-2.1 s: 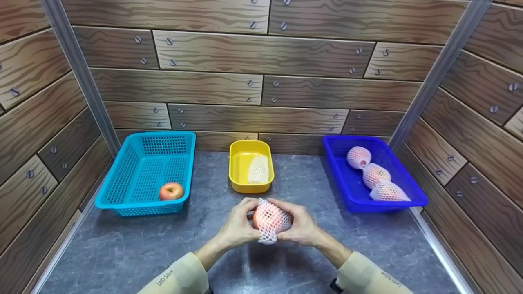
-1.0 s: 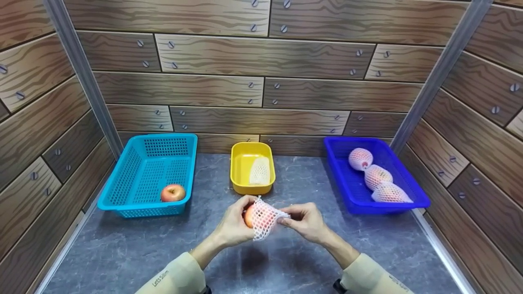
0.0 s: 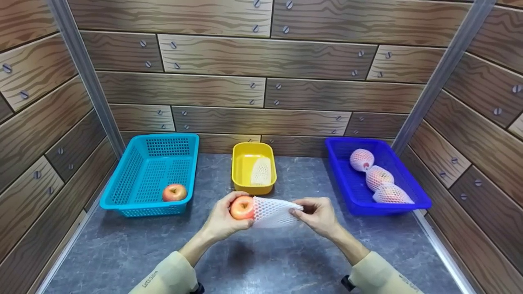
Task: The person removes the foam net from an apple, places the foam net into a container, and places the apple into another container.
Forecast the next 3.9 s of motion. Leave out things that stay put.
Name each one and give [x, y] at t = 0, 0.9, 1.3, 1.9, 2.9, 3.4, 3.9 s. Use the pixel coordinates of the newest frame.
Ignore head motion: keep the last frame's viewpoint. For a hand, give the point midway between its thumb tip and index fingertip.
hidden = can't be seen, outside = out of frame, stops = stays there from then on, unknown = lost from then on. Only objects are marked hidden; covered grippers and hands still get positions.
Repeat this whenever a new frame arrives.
white foam net: [275, 212] [271, 174] [262, 168] [256, 165] [249, 168] stops
left hand: [260, 211] [252, 212] [252, 213] [252, 214] [250, 215] [252, 216] [256, 217]
right hand: [298, 210] [290, 180] [281, 175] [272, 170] [257, 184] [260, 180] [279, 179]

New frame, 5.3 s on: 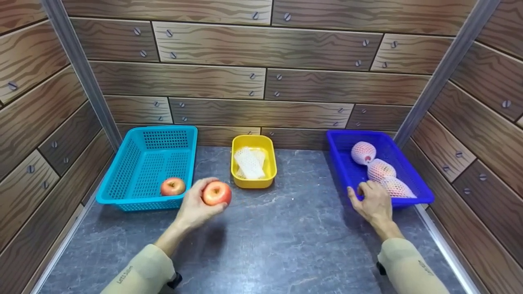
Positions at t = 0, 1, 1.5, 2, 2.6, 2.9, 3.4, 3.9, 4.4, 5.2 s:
red apple: [217, 194] [156, 167] [145, 176] [146, 182] [149, 184] [148, 184] [145, 187] stops
left hand: [231, 194] [170, 168] [158, 179] [160, 188] [161, 187] [160, 185] [166, 175] [177, 181] [191, 189] [193, 195]

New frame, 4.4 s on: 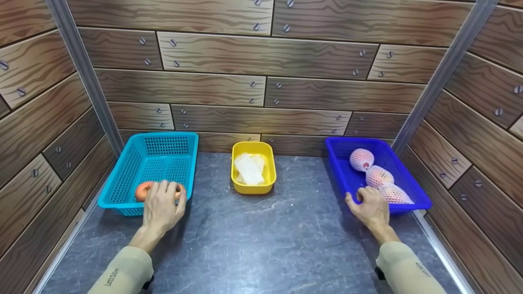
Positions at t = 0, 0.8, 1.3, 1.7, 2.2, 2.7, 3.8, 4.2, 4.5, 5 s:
red-yellow apple: [392, 194] [392, 194] hidden hidden hidden [388, 193] [394, 181] [386, 172] [371, 169] [334, 179]
white foam net: [395, 195] [395, 195] [395, 195] [395, 195] [373, 191] [373, 185] [383, 175] [376, 168] [362, 166] [324, 178]
right hand: [359, 200] [361, 192] [371, 183] [384, 184] [393, 192] [397, 196] [397, 185] [389, 177] [373, 173] [337, 182]

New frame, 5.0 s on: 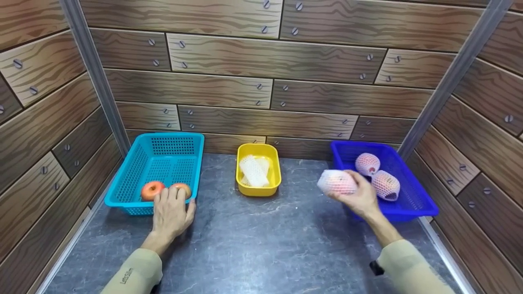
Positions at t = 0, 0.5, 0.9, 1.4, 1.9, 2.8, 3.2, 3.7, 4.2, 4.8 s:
red-yellow apple: [340, 183] [312, 197] [295, 209] [280, 223] [274, 229] [274, 230] [275, 227] [278, 219] stops
white foam net: [337, 182] [309, 197] [292, 209] [277, 222] [272, 229] [273, 231] [275, 228] [277, 221] stops
left hand: [199, 201] [199, 201] [198, 201] [199, 201] [199, 200] [222, 205] [243, 218] [262, 221] [270, 216] [279, 218]
right hand: [342, 186] [315, 200] [298, 211] [284, 224] [279, 230] [279, 231] [280, 228] [282, 221] stops

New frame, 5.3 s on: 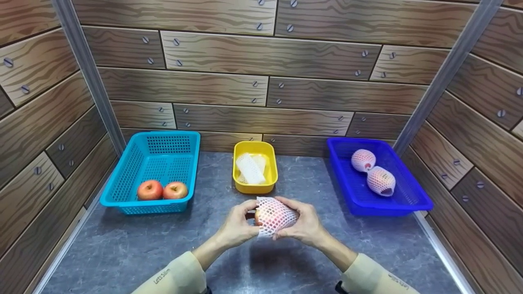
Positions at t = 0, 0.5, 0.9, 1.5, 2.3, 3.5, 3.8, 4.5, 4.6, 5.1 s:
red-yellow apple: [270, 215] [268, 215] [262, 214] [257, 213] [242, 209] [225, 205] stops
white foam net: [275, 216] [275, 216] [271, 215] [268, 214] [281, 200] [270, 158] [268, 153] [259, 156] [259, 158] [258, 164]
left hand: [276, 220] [279, 219] [274, 218] [270, 217] [256, 208] [239, 204] stops
right hand: [282, 219] [280, 219] [280, 218] [287, 218] [300, 202] [283, 165] [280, 162] [269, 165] [269, 167] [264, 179]

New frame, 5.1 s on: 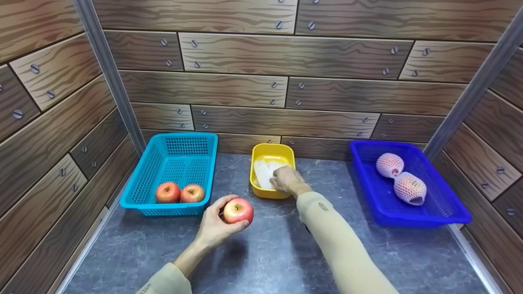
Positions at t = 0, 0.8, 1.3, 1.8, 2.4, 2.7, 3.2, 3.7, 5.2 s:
red-yellow apple: [238, 212] [244, 212] [240, 204] [230, 192] [208, 177] [199, 171] [186, 166] [182, 158] [197, 171]
left hand: [251, 210] [259, 211] [253, 204] [243, 192] [222, 176] [212, 170] [199, 166] [194, 161] [209, 179]
right hand: [282, 183] [285, 176] [300, 175] [325, 181] [363, 197] [379, 202] [389, 210] stops

